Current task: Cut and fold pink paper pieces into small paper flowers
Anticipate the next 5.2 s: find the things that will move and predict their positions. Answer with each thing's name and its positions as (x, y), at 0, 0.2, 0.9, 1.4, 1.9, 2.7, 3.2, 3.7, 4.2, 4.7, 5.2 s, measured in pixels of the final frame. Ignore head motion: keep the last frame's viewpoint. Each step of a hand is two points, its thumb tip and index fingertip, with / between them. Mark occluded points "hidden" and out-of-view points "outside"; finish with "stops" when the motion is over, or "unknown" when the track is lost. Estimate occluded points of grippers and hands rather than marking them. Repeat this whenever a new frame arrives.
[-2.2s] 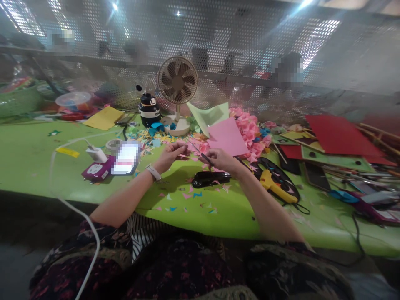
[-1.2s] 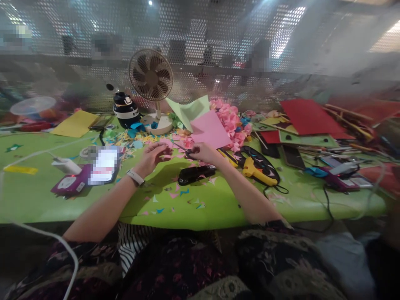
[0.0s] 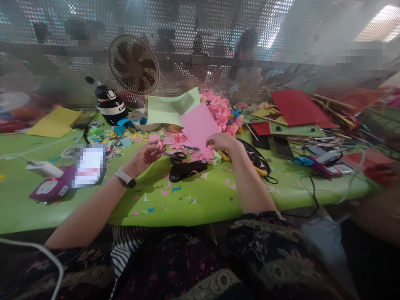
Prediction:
small pink paper flower cutout: (161, 145) (161, 145) (164, 146) (161, 143) (164, 146) (166, 145) (167, 145) (167, 143) (168, 149) (170, 150) (170, 152)
small pink paper petal layer: (208, 152) (207, 150) (186, 140) (173, 140) (172, 143) hidden hidden hidden hidden hidden hidden
left hand: (158, 146)/(159, 141) (158, 147)/(159, 143) (160, 145)/(162, 144) (161, 146)/(159, 135) (162, 146)/(161, 143) (163, 144)/(164, 141) (165, 145)/(166, 142) (166, 150)/(165, 138) (168, 153)/(170, 142) (167, 152)/(171, 142) (168, 155)/(170, 142)
right hand: (218, 147)/(207, 147) (211, 149)/(203, 149) (187, 142)/(189, 141) (174, 145)/(176, 144) (166, 144)/(175, 144) (167, 148)/(171, 151) (168, 146)/(173, 149) (173, 140)/(175, 140) (171, 151)/(170, 154) (171, 155)/(167, 146) (170, 154)/(169, 147)

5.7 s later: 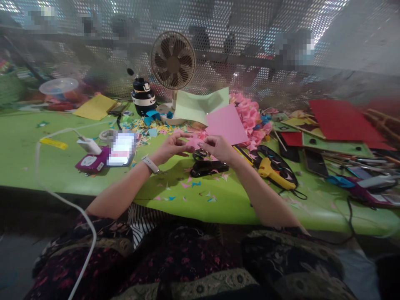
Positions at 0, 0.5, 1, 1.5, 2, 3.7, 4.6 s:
small pink paper flower cutout: (194, 143) (196, 143) (196, 143) (194, 142) (195, 143) hidden (198, 173)
left hand: (192, 148)/(192, 138) (193, 148)/(193, 137) (193, 148)/(193, 138) (192, 149)/(191, 145) (193, 147)/(191, 147) unknown
right hand: (198, 144)/(206, 150) (195, 146)/(199, 145) (195, 148)/(198, 143) (196, 147)/(198, 141) (196, 147)/(197, 141) (197, 152)/(194, 150) (188, 155)/(188, 156)

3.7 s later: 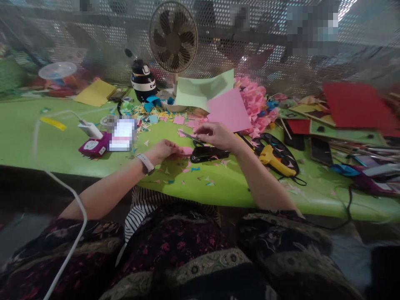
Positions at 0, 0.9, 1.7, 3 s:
small pink paper flower cutout: hidden (198, 159) (189, 150) (189, 150)
right hand: (197, 137)/(194, 136) (188, 141)/(189, 143) (194, 141)/(194, 143) (194, 146)/(193, 145)

